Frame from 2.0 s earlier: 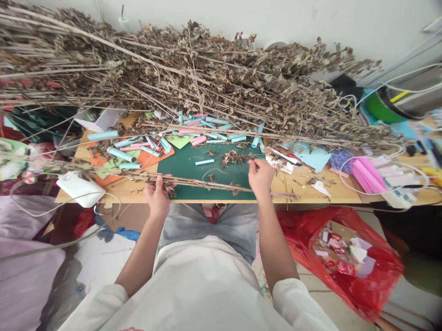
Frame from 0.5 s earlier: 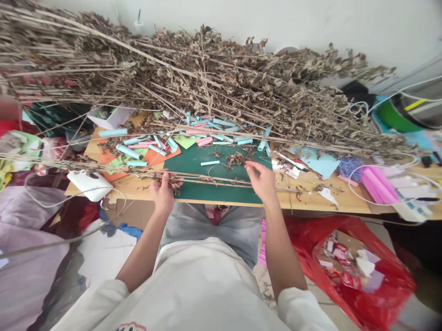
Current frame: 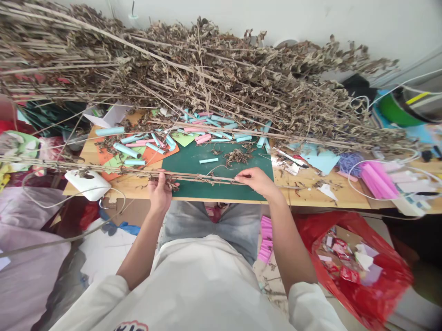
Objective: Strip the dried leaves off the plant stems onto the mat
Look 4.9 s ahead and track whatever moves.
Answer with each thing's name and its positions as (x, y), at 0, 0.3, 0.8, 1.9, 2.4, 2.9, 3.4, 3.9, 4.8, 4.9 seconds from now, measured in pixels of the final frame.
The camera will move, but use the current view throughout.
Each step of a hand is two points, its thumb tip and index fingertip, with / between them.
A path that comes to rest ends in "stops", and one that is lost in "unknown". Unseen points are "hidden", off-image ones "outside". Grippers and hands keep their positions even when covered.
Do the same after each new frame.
right hand: (235, 178)/(236, 184) (236, 173)/(238, 178) (245, 159)/(244, 154) (236, 165)/(234, 167) (225, 180)/(226, 175) (217, 177)/(213, 178) (240, 157)/(238, 152) (209, 177)/(218, 182) (212, 183)/(216, 183) (206, 185)/(213, 182)

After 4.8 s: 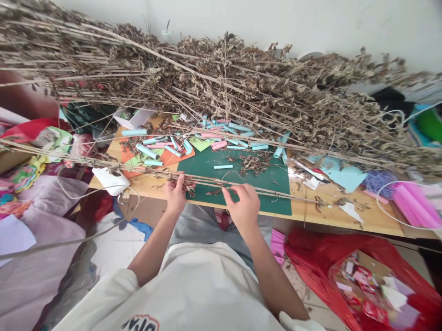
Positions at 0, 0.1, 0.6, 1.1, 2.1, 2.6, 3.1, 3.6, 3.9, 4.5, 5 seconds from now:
bunch of thin dried plant stems: (181, 177) (181, 176) (181, 177) (181, 176) (183, 177) (182, 176) (181, 174) (195, 182) (198, 184) (200, 184) (204, 181)
left hand: (183, 175)/(183, 174) (184, 175)/(183, 174) (183, 176)/(183, 174) (182, 175)/(182, 174) (184, 175)/(184, 176) (184, 175)/(184, 175) (184, 171)/(183, 170) (205, 182)/(202, 181) (210, 181)/(210, 183) (215, 182)/(216, 184) (223, 189)/(222, 184)
right hand: (226, 189)/(230, 189) (219, 190)/(226, 188) (219, 191)/(221, 191) (221, 197)/(226, 196) (215, 184)/(212, 185) (257, 162)/(259, 157) (238, 190)/(236, 182) (210, 201)/(205, 195) (221, 200)/(218, 198) (255, 161)/(253, 156) (236, 192)/(230, 192)

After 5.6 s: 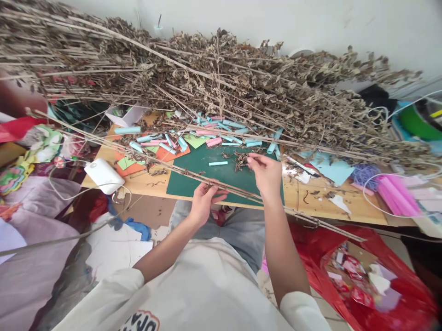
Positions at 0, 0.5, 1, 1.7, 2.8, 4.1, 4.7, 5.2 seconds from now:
right hand: (247, 160)/(249, 156) (226, 190)/(224, 187) (226, 187)/(223, 190) (241, 174)/(238, 168) (228, 176)/(229, 172) (228, 198)/(232, 215) (217, 189)/(211, 183) (200, 176)/(198, 179)

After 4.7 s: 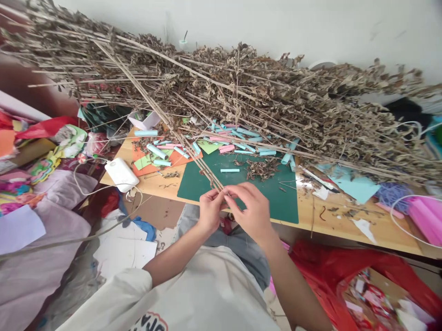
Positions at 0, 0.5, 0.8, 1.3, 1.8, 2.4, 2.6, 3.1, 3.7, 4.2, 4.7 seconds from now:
bunch of thin dried plant stems: (211, 178) (209, 176) (211, 180) (211, 182) (210, 187) (214, 188) (215, 188) (217, 189) (215, 193) (235, 196) (235, 198)
left hand: (229, 192)/(229, 195) (227, 194)/(227, 197) (224, 187)/(223, 184) (223, 188)/(224, 183) (227, 192)/(228, 193) (233, 199)/(234, 198) (233, 200)/(236, 199) (239, 216)/(244, 214) (236, 217)/(240, 218) (258, 225)/(259, 235) (257, 225)/(258, 232)
right hand: (229, 196)/(224, 189) (213, 181)/(211, 183) (251, 167)/(250, 163) (239, 217)/(235, 208) (241, 212)/(239, 205) (236, 173)/(233, 170) (253, 167)/(252, 158) (211, 168)/(205, 159) (251, 164)/(247, 161) (250, 175)/(245, 167) (231, 195)/(226, 183)

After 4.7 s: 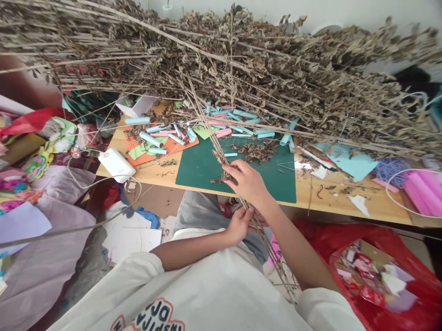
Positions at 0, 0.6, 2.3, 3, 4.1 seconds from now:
left hand: (255, 206)/(257, 212) (254, 206)/(253, 214) (248, 218)/(247, 224) stops
right hand: (228, 179)/(223, 168) (250, 153)/(247, 152) (239, 150)/(236, 149) (229, 166)/(227, 168) unknown

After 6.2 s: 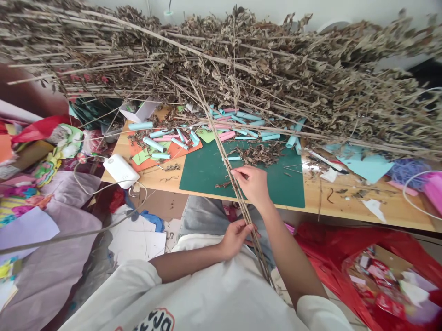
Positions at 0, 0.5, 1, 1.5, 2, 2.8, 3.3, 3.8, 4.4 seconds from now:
bunch of thin dried plant stems: (235, 188) (236, 190) (235, 186) (236, 190) (233, 191) (247, 231) hidden hidden hidden
left hand: (254, 225)/(255, 230) (254, 224)/(254, 229) (254, 224)/(257, 228) (254, 226)/(256, 231) (257, 239)/(256, 236) (255, 228)/(259, 232) (277, 256)/(277, 256) (251, 234)/(257, 239) (248, 230)/(251, 231)
right hand: (232, 172)/(232, 176) (246, 160)/(244, 162) (236, 191)/(233, 189) (242, 171)/(242, 164) (250, 158)/(250, 151) (282, 287)/(279, 282) unknown

